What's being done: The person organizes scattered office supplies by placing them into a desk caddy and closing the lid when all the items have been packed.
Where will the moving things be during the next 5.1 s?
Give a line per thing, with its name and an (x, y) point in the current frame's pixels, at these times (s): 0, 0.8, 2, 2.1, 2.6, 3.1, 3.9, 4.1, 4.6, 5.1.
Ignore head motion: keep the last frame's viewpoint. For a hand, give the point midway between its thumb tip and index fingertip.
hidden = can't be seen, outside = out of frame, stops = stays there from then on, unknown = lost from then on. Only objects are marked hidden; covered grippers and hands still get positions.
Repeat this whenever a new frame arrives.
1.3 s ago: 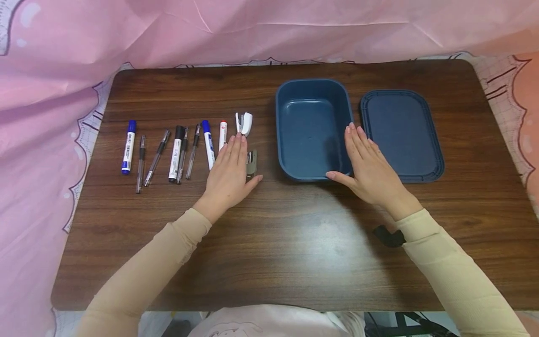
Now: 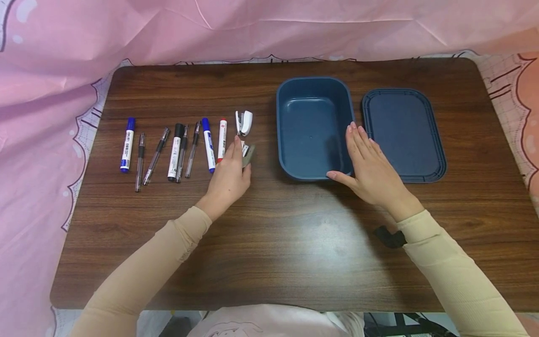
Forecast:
gray and white mini stapler: (247, 154) (268, 109) (320, 101) (321, 102) (328, 107) (326, 112) (324, 112) (324, 112) (325, 112) (320, 115)
left hand: (248, 150) (270, 106) (319, 99) (321, 100) (327, 104) (323, 111) (323, 111) (321, 111) (326, 110) (322, 90)

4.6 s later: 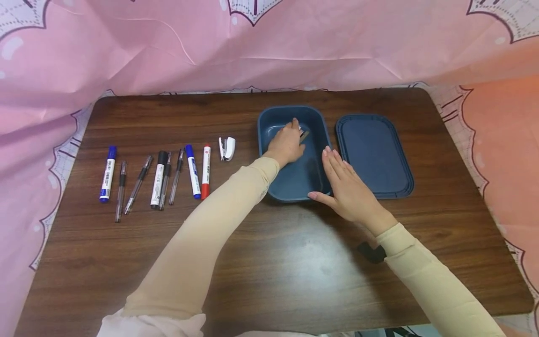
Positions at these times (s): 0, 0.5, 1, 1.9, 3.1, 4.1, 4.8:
white mini stapler: (227, 149) (227, 149) (227, 149) (227, 149) (227, 149) (228, 145) (235, 119)
left hand: (304, 132) (298, 115) (273, 91) (228, 103) (236, 141) (230, 141) (236, 113)

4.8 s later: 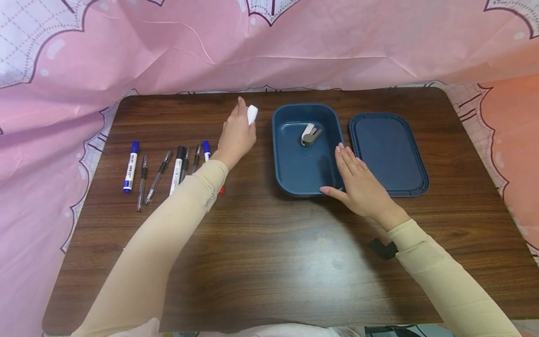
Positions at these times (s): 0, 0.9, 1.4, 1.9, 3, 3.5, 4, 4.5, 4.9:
white mini stapler: (250, 116) (298, 109) (301, 120) (302, 125) (301, 131) (302, 131) (300, 132) (298, 133) (295, 134)
left hand: (252, 111) (297, 105) (300, 116) (301, 124) (300, 130) (300, 128) (303, 125) (303, 120) (304, 111)

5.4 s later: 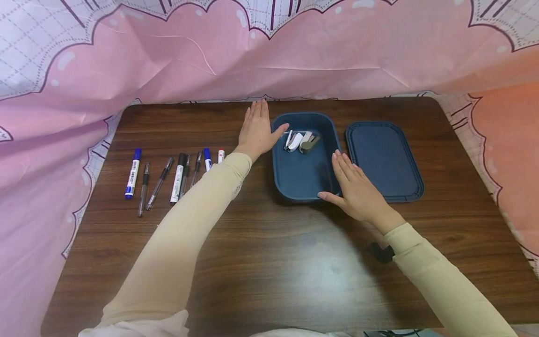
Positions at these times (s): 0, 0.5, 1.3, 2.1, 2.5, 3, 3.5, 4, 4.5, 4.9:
red-capped white marker: (221, 157) (221, 157) (221, 157) (222, 168) (222, 172) (224, 171) (228, 161) (245, 141) (290, 133) (308, 145)
left hand: (280, 114) (233, 120) (218, 138) (232, 154) (230, 158) (232, 160) (235, 149) (251, 132) (294, 122) (317, 134)

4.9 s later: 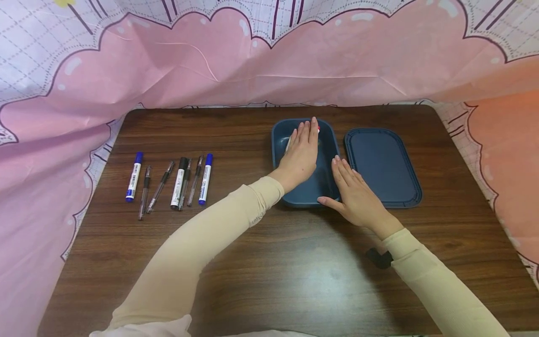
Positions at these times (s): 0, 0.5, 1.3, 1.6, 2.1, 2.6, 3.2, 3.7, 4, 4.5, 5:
red-capped white marker: (308, 149) (313, 162) hidden hidden hidden hidden (303, 180) stops
left hand: (317, 139) (321, 154) (318, 161) (318, 164) (319, 168) (321, 168) (319, 160) (311, 143) (299, 132) (259, 119) (225, 144)

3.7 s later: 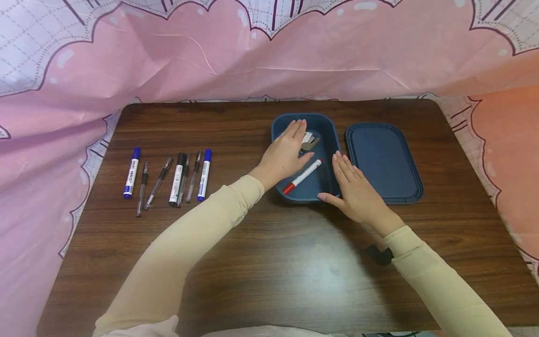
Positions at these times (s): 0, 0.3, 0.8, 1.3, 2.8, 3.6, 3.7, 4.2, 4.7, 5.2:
slim blue-capped white marker: (205, 175) (205, 175) (205, 175) (205, 175) (204, 176) (208, 160) (209, 158) (227, 144) (266, 129) (298, 130)
left hand: (312, 139) (299, 127) (258, 114) (224, 140) (215, 163) (217, 149) (218, 148) (235, 136) (271, 123) (300, 126)

